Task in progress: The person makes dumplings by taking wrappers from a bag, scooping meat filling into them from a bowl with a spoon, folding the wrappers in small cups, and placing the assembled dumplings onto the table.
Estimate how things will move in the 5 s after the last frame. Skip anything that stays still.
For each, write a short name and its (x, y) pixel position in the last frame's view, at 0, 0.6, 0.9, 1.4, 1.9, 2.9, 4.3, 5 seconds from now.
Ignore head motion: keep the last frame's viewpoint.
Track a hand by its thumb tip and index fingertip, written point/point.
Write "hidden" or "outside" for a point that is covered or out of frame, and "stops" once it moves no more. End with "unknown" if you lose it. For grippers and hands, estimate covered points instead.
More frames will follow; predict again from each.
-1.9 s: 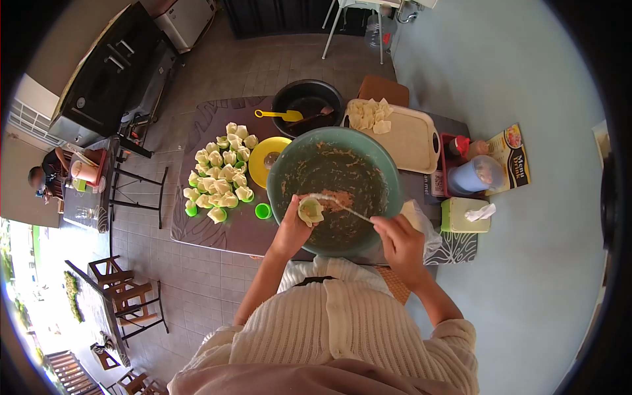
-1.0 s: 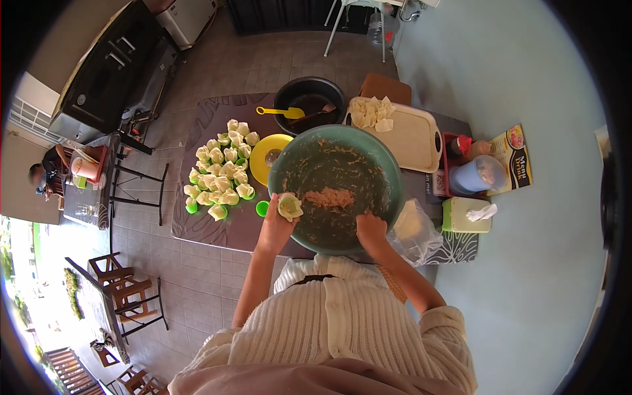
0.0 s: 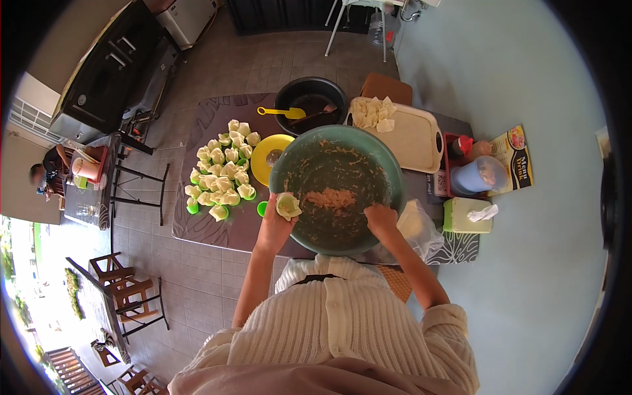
metal spoon: (353, 212) (338, 218) (339, 195) (331, 217) (335, 217) (346, 218) hidden hidden
green cup with dumpling: (287, 205) (285, 206) (294, 205) (304, 209) (307, 210) (308, 212) (303, 204) (239, 212)
left hand: (279, 199)/(291, 196) (267, 195)/(289, 195) (284, 198)/(299, 195) (286, 196)/(309, 198) (288, 196)/(312, 199) (290, 199)/(311, 202) (303, 202)/(307, 197) (236, 210)/(233, 214)
right hand: (372, 217)/(370, 217) (360, 222)/(358, 225) (376, 206)/(369, 205) (367, 231)/(356, 221) (369, 234)/(359, 224) (349, 221)/(350, 212) (333, 218)/(338, 201) (354, 220)/(360, 206)

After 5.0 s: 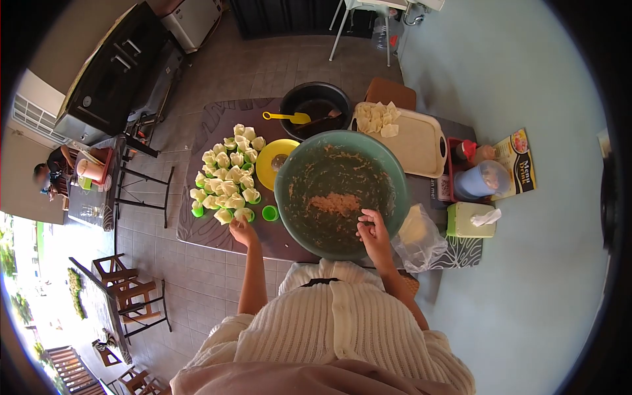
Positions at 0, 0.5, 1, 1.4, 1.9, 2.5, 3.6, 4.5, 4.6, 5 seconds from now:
dumpling wrapper: hidden hidden hidden hidden hidden hidden (429, 238) (434, 235) (417, 233) (371, 203)
stack of dumpling wrappers: (413, 226) (413, 226) (413, 226) (413, 226) (413, 226) (416, 225) (464, 252) (464, 244) (455, 237) (416, 229)
left hand: (241, 214)/(238, 218) (276, 219)/(273, 215) (275, 219)/(274, 216) (277, 219)/(274, 219) (276, 218)/(273, 214) (270, 211)/(269, 208) (411, 257)/(424, 229) (420, 252)/(431, 230) (407, 235)/(412, 226) (346, 188)/(359, 187)
right hand: (359, 225)/(364, 211) (361, 224)/(365, 211) (419, 231)/(425, 221) (450, 251)/(453, 247) (417, 244)/(417, 244) (419, 236)/(422, 238) (429, 251)/(431, 233) (433, 249)/(435, 237) (430, 240)/(429, 231) (436, 233)/(432, 230)

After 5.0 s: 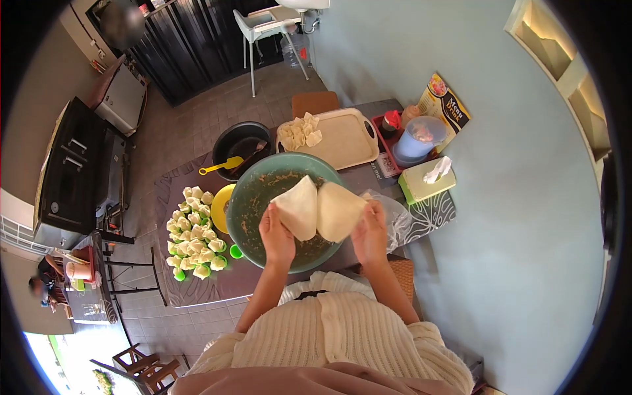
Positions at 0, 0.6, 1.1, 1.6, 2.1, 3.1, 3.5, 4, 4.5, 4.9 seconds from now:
small green cup: (236, 251) (236, 251) (236, 251) (236, 251) (236, 251) (236, 251) (238, 253) (217, 251) (264, 230) (271, 235)
dumpling wrapper: (297, 208) (261, 224) (274, 234) (282, 235) (285, 243) (296, 244) (298, 242) (302, 240) (280, 237) (277, 231)
stack of dumpling wrappers: (339, 211) (375, 215) (365, 211) stops
left hand: (269, 204)/(282, 199) (249, 218)/(252, 209) (262, 233)/(263, 216) (268, 240)/(266, 225) (279, 243)/(278, 225) (232, 253)/(227, 253) (231, 253)/(230, 252) (215, 252)/(212, 246) (250, 224)/(264, 213) (266, 228)/(280, 217)
right hand: (370, 207)/(366, 207) (396, 215)/(393, 210) (327, 225)/(322, 229) (291, 227)/(291, 226) (292, 238)/(284, 235) (299, 231)/(300, 224) unknown

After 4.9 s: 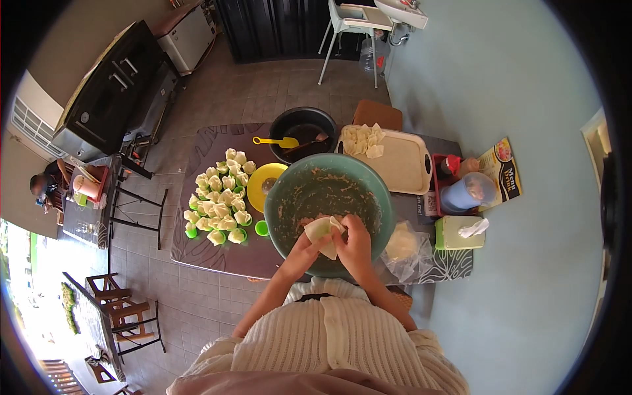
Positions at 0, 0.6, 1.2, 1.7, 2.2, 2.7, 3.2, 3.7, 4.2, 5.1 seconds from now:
small green cup: (314, 235) (324, 246) (327, 245) (327, 246) (327, 246) (325, 248) (311, 242) (273, 229) (264, 227) (264, 228)
dumpling wrapper: (324, 234) (325, 247) (327, 247) (328, 248) (330, 246) (327, 241) (312, 239) (271, 225) (262, 224) (263, 225)
left hand: (316, 227)/(331, 221) (323, 242)/(328, 232) (323, 245)/(330, 232) (326, 247)/(331, 235) (328, 242)/(332, 232) (324, 239)/(330, 232) (310, 240)/(317, 229) (273, 224)/(274, 216) (265, 223)/(267, 212) (260, 220)/(266, 213)
right hand: (335, 228)/(342, 227) (333, 246)/(338, 240) (332, 243)/(332, 237) (333, 243)/(333, 235) (332, 237)/(338, 228) (332, 241)/(337, 229) (345, 228)/(349, 222) (357, 242)/(358, 242) (367, 233)/(368, 235) (367, 226)/(367, 229)

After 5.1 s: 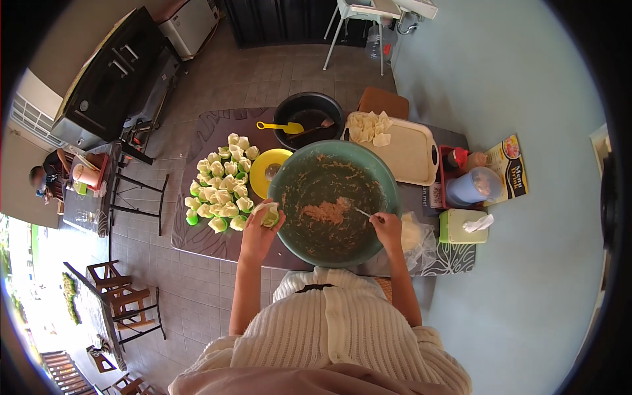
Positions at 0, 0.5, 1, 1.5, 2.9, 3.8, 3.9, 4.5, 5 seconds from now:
metal spoon: (357, 209) (351, 215) (350, 217) (357, 215) (360, 207) (343, 194) (345, 191) (345, 199) (342, 202)
small green cup: (268, 217) (277, 219) (279, 219) (286, 219) (287, 222) (284, 227) stops
dumpling wrapper: (267, 213) (276, 216) (278, 216) (286, 216) (287, 219) (283, 224) stops
left hand: (263, 208)/(270, 201) (273, 211)/(280, 203) (272, 208)/(282, 203) (277, 209)/(289, 204) (281, 211)/(291, 206) (286, 218)/(289, 214) (287, 217)/(290, 214) (279, 219)/(287, 207) (274, 215)/(285, 203)
right hand: (373, 217)/(372, 219) (361, 221)/(363, 224) (367, 219)/(366, 224) (368, 216)/(369, 219) (372, 208)/(372, 210) (361, 197)/(365, 200) (363, 195)/(367, 198) (361, 198)/(359, 196) (354, 200)/(354, 199)

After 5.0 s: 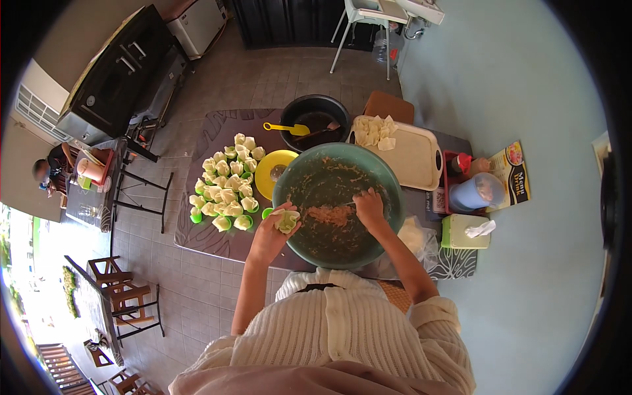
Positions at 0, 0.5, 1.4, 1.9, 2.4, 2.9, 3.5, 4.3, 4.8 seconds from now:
metal spoon: (346, 204) (336, 208) (353, 189) (345, 212) (351, 211) (350, 220) (345, 238) (356, 234) (354, 233)
small green cup: (286, 223) (283, 218) (304, 218) (311, 216) (312, 223) (310, 219) (307, 216) (306, 221) (307, 222)
dumpling wrapper: (286, 220) (283, 216) (304, 214) (311, 211) (315, 219) (317, 213) (314, 211) (315, 216) (316, 219)
left hand: (279, 215)/(290, 204) (273, 208)/(287, 203) (294, 209)/(308, 201) (297, 207)/(314, 199) (290, 202)/(321, 205) (317, 232)/(314, 203) (315, 224)/(310, 202) (320, 231)/(307, 203) (321, 234)/(308, 205)
right hand: (358, 202)/(358, 201) (360, 210)/(359, 212) (379, 203)/(375, 209) (371, 219)/(371, 218) (384, 212)/(384, 209) (385, 227)/(381, 219) (380, 266)/(373, 251) (390, 260)/(386, 247) (388, 264)/(384, 248)

